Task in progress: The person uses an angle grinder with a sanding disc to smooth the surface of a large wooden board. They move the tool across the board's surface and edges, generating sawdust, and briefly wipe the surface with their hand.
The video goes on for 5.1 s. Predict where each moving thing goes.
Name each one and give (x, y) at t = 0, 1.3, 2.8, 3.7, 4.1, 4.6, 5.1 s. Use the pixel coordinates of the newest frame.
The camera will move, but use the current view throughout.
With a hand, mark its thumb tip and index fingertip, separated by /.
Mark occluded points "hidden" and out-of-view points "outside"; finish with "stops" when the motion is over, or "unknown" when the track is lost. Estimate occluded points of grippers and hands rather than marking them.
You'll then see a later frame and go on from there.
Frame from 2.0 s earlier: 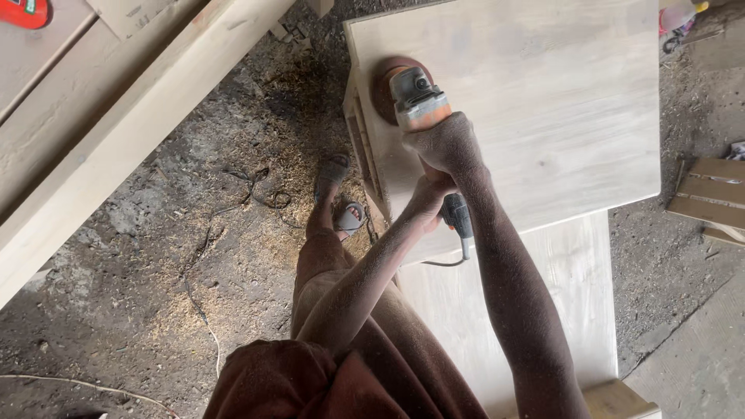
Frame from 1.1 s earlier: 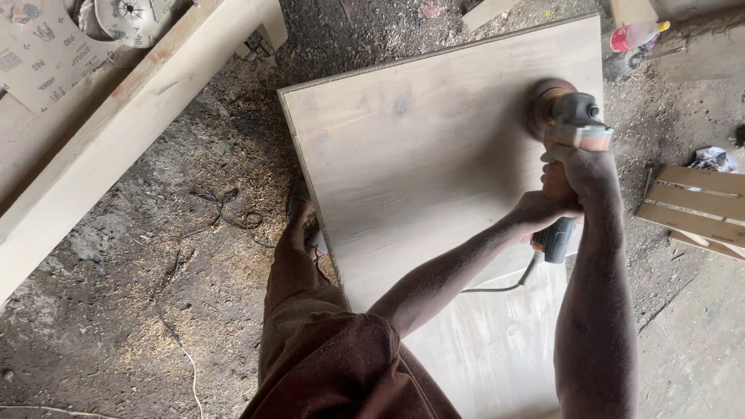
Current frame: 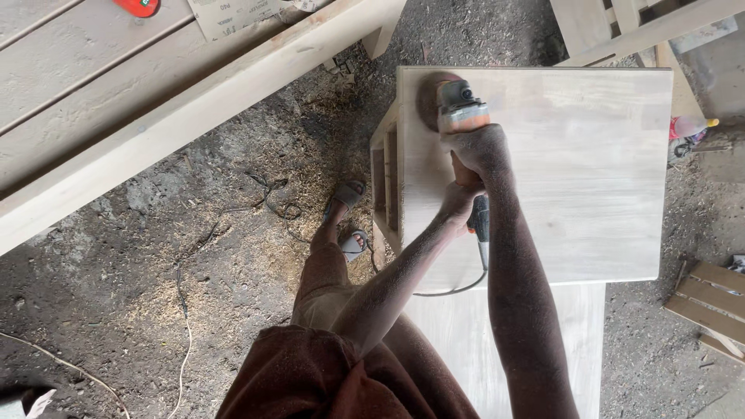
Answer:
orange and gray angle grinder with sanding disc: (464, 121) (547, 126) (477, 101) (451, 111) (490, 117) (515, 132) (465, 125)
left hand: (496, 191)/(488, 194) (560, 202)/(551, 201) (505, 171)/(499, 172) (486, 177)/(481, 181) (512, 187)/(506, 187) (534, 207)/(526, 205) (491, 194)/(487, 197)
right hand: (450, 151)/(458, 146) (519, 146)/(524, 145) (457, 126)/(464, 120) (437, 133)/(448, 127) (461, 138)/(470, 133) (485, 152)/(492, 151) (443, 154)/(457, 147)

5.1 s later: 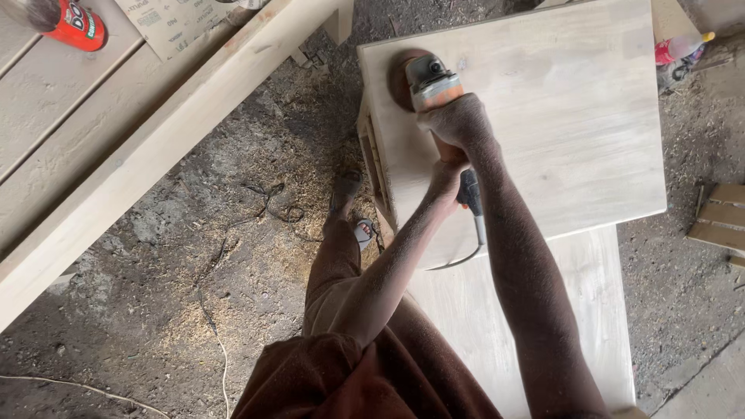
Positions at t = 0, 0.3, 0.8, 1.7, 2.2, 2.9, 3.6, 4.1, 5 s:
orange and gray angle grinder with sanding disc: (440, 98) (533, 93) (598, 75) (618, 62) (521, 96) (606, 69) (565, 81) (557, 77) (585, 86)
left hand: (479, 162)/(477, 166) (564, 155)/(554, 160) (614, 149)/(604, 152) (621, 142)/(610, 146) (561, 156)/(557, 159) (610, 139)/(601, 144) (583, 152)/(576, 153) (591, 135)/(584, 143) (597, 155)/(587, 157)
right hand: (424, 132)/(437, 122) (511, 108)/(517, 108) (568, 87)/(573, 84) (586, 74)/(591, 73) (514, 106)/(528, 106) (584, 78)/(597, 78) (568, 96)/(580, 95) (565, 87)/(572, 84) (582, 97)/(594, 95)

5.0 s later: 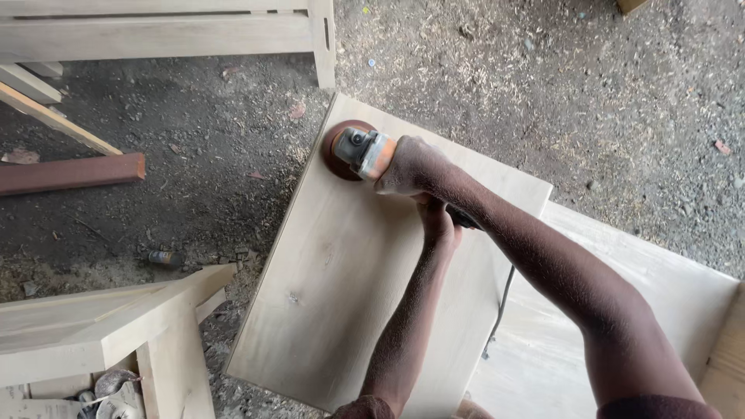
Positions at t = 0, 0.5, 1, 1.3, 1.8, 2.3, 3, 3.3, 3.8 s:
orange and gray angle grinder with sanding disc: (382, 159) (409, 114) (383, 129) (380, 122) (379, 132) (364, 165) (367, 235) (404, 137) (406, 212)
left hand: (452, 181)/(449, 180) (472, 165)/(471, 164) (452, 167)/(451, 166) (448, 159)/(448, 158) (447, 168)/(445, 169) (436, 181)/(435, 182) (444, 237)/(446, 237) (469, 168)/(464, 167) (473, 237)/(466, 232)
right hand: (385, 190)/(394, 164) (401, 172)/(413, 150) (383, 164)/(394, 147) (378, 163)/(388, 145) (371, 177)/(381, 157) (363, 204)/(372, 183) (378, 250)/(386, 234) (400, 178)/(417, 158) (407, 239)/(416, 221)

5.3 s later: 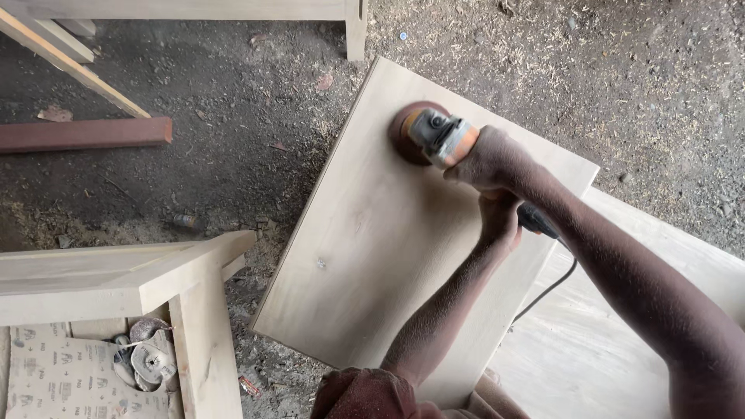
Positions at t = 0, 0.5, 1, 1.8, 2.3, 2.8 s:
orange and gray angle grinder with sanding disc: (458, 145) (463, 165) (489, 142) (474, 225) (508, 144) (438, 249)
left hand: (531, 182)/(528, 177) (537, 195)/(528, 188) (551, 197)/(548, 193) (547, 263)/(537, 254) (572, 196)/(560, 185) (511, 278)/(507, 268)
right hand: (454, 173)/(467, 152) (460, 191)/(476, 171) (475, 192)/(489, 173) (478, 246)/(490, 224) (495, 192)/(508, 172) (440, 290)/(446, 263)

